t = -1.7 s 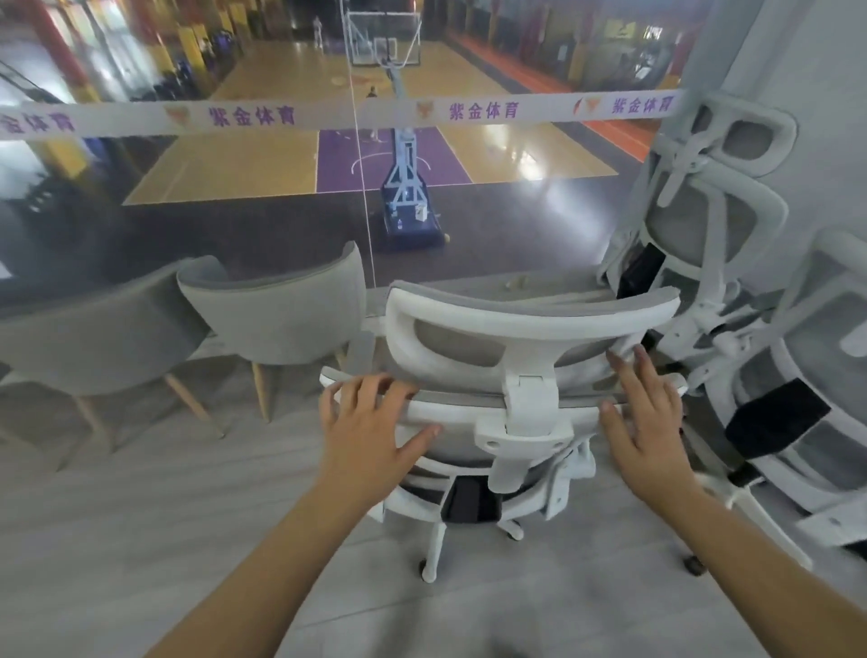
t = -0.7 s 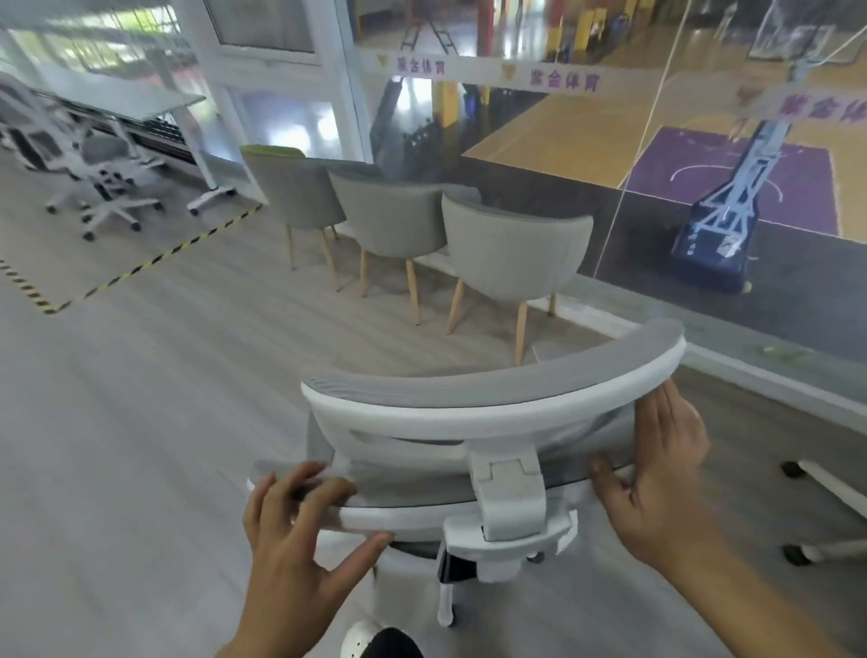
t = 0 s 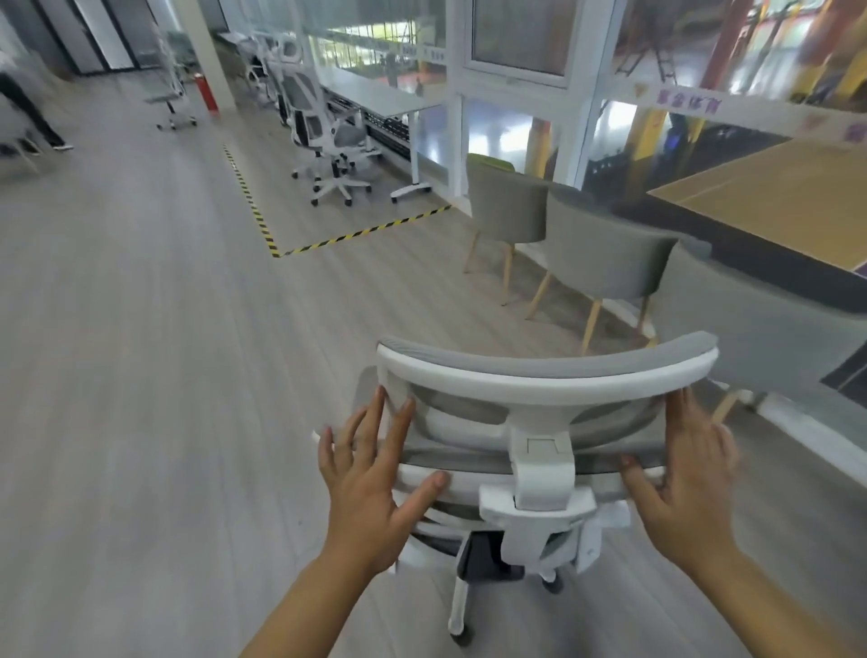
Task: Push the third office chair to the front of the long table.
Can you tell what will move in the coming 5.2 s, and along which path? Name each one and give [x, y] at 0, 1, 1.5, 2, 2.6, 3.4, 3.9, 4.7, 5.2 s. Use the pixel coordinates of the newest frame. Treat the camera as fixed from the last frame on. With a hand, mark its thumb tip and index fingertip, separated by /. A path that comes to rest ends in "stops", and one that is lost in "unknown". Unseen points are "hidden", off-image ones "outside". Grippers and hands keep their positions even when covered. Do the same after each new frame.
white office chair with grey mesh: [515, 475] [280, 214] [226, 167] [205, 134] [184, 113] [170, 88] [164, 77] [176, 65] [188, 59]
left hand: [439, 469]/[411, 399] [224, 214]/[223, 193] [195, 168]/[190, 149] [173, 137]/[170, 125] [153, 114]/[148, 106] [145, 89]/[140, 85] [146, 77]/[143, 72] [159, 65]/[159, 63] [178, 58]/[178, 57]
right hand: [627, 450]/[667, 378] [324, 208]/[336, 189] [264, 160]/[278, 150] [228, 134]/[239, 122] [202, 112]/[208, 101] [187, 85]/[190, 79] [183, 77]/[184, 69] [191, 67]/[194, 61] [202, 60]/[210, 62]

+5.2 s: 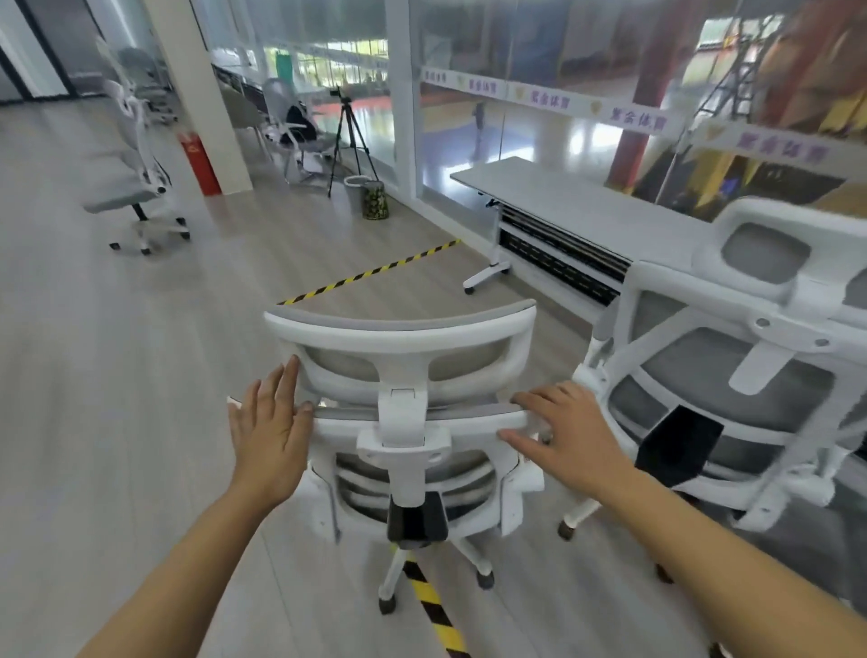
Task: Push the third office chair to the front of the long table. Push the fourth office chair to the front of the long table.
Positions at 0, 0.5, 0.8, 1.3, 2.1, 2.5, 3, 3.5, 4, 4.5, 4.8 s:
white office chair with grey mesh: [406, 441] [421, 264] [437, 224] [473, 191] [505, 168] [505, 168] hidden hidden hidden hidden hidden
left hand: [302, 403]/[290, 361] [370, 253]/[347, 218] [396, 214]/[381, 186] [459, 182]/[461, 169] [536, 242]/[565, 236] [675, 440]/[738, 437] outside unknown
right hand: [501, 429]/[510, 403] [471, 273]/[482, 267] [483, 233]/[492, 236] [516, 213]/[533, 213] [561, 273]/[601, 264] [693, 507]/[776, 547] unknown

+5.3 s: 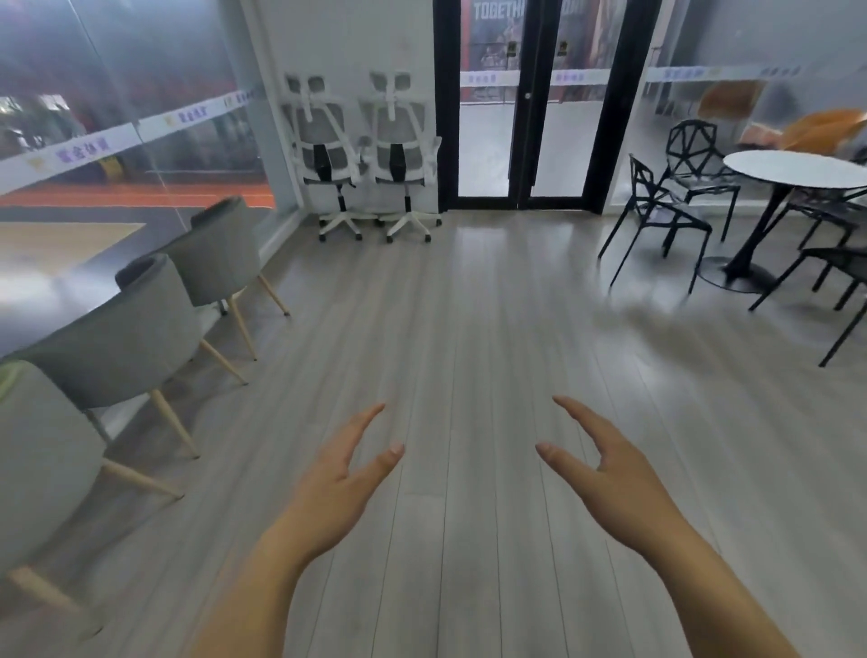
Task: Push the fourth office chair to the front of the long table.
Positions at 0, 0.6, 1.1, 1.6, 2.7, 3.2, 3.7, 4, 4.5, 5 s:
white office chair with grey mesh: [398, 147] [398, 147] [398, 147] [398, 147] [398, 147] [395, 147] [400, 151] [411, 151] [437, 149] [450, 150]
left hand: [401, 440]/[390, 393] [415, 206]/[410, 197] [401, 145]/[396, 139] [374, 117]/[370, 112] [377, 91]/[373, 85] [384, 89]/[378, 94] [404, 93]/[393, 100] [423, 95]/[411, 101] [464, 100]/[455, 99] [479, 94]/[475, 84]
right hand: [543, 439]/[558, 386] [462, 207]/[473, 196] [441, 151]/[448, 146] [406, 110]/[410, 104] [408, 85]/[409, 79] [407, 92]/[403, 92] [428, 99]/[425, 97] [443, 99]/[438, 94] [472, 96]/[461, 87] [471, 87]/[461, 84]

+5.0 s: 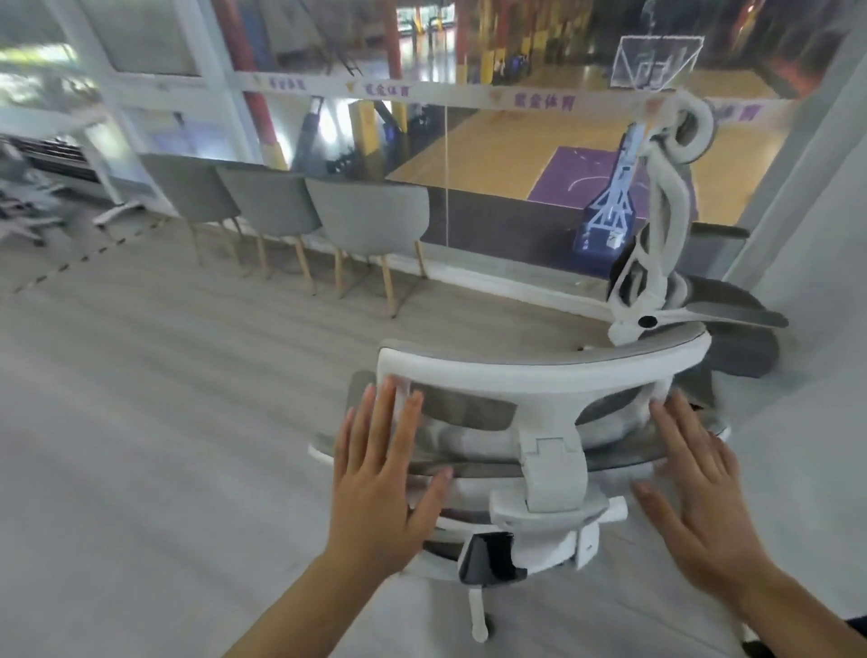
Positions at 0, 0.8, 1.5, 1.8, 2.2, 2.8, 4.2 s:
white office chair with grey mesh: [522, 475] [423, 459] [274, 366] [228, 325] [178, 275] [138, 239] outside
left hand: [447, 461]/[413, 389] [337, 463]/[271, 383] [144, 317]/[73, 285] [110, 271]/[56, 243] [71, 215]/[25, 196] [23, 179]/outside outside
right hand: [636, 472]/[648, 399] [504, 371]/[526, 297] [279, 279]/[287, 217] [231, 236]/[237, 187] [180, 188]/[184, 150] [130, 161]/[131, 142] outside

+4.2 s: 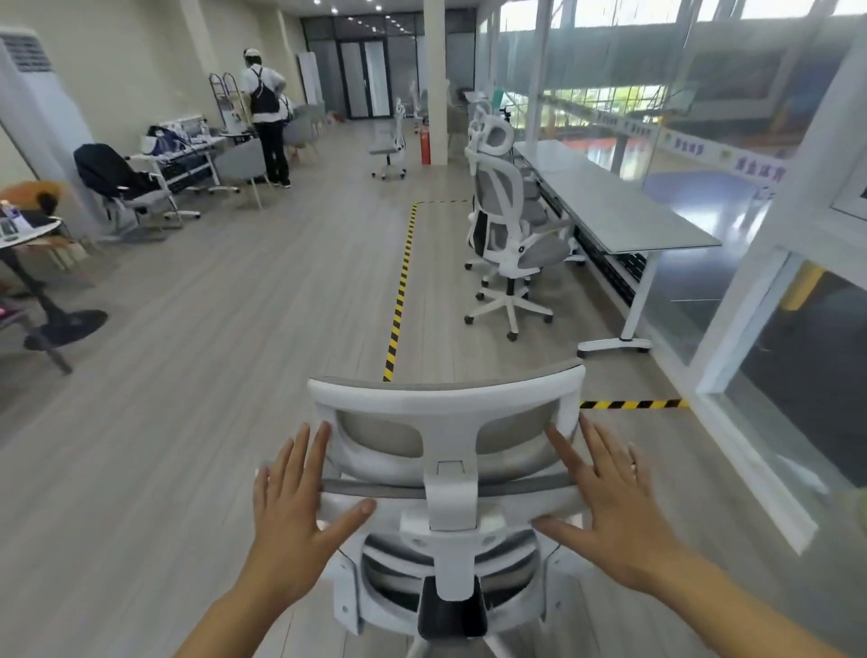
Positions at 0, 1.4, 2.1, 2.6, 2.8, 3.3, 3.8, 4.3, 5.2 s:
white office chair with grey mesh: [450, 509] [403, 185] [379, 155] [379, 144] [378, 139] [377, 128] [395, 123] [414, 118] [445, 110]
left hand: [363, 503]/[321, 426] [377, 197]/[363, 182] [366, 166]/[360, 156] [364, 149]/[360, 142] [363, 143]/[360, 137] [369, 131]/[368, 126] [388, 125]/[387, 120] [409, 120]/[408, 116] [443, 115]/[445, 109]
right hand: [537, 516]/[556, 426] [436, 197]/[435, 180] [408, 161]/[412, 153] [400, 150]/[404, 143] [398, 145]/[402, 138] [396, 135]/[401, 134] [407, 126]/[413, 131] [424, 122]/[429, 123] [448, 114]/[452, 116]

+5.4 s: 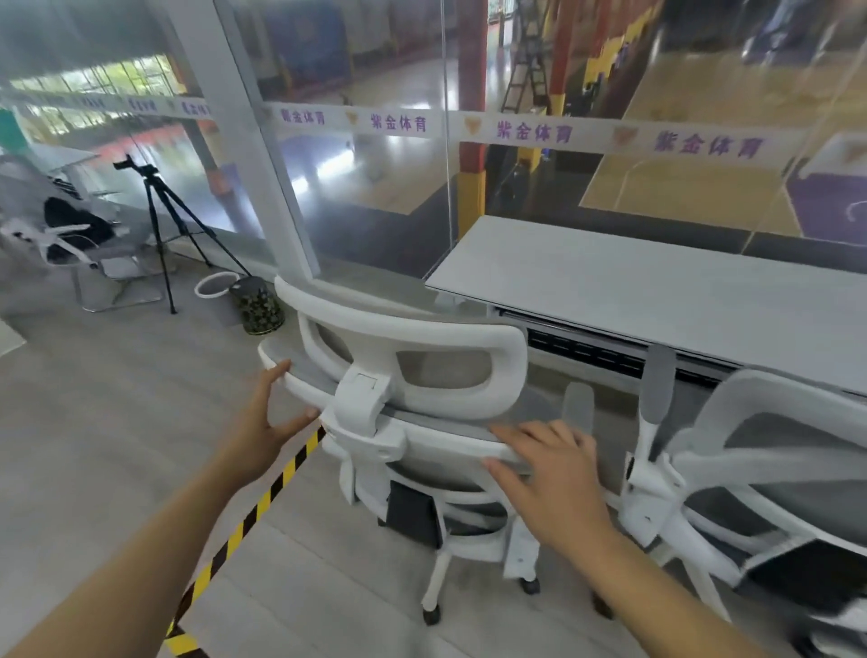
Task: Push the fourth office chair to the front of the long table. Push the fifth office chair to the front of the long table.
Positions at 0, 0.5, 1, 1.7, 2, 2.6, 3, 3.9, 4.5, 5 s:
white office chair with grey mesh: [413, 441] [387, 327] [353, 319] [299, 295] [286, 300] [380, 348] hidden hidden hidden hidden
left hand: [315, 412]/[293, 363] [349, 308]/[336, 282] [326, 294]/[328, 279] [268, 287]/[260, 266] [264, 286]/[265, 266] [636, 531]/[671, 464] outside unknown
right hand: [489, 455]/[489, 432] [466, 339]/[478, 325] [452, 332]/[468, 314] [377, 312]/[392, 297] [366, 314]/[381, 291] [772, 655]/[829, 641] unknown

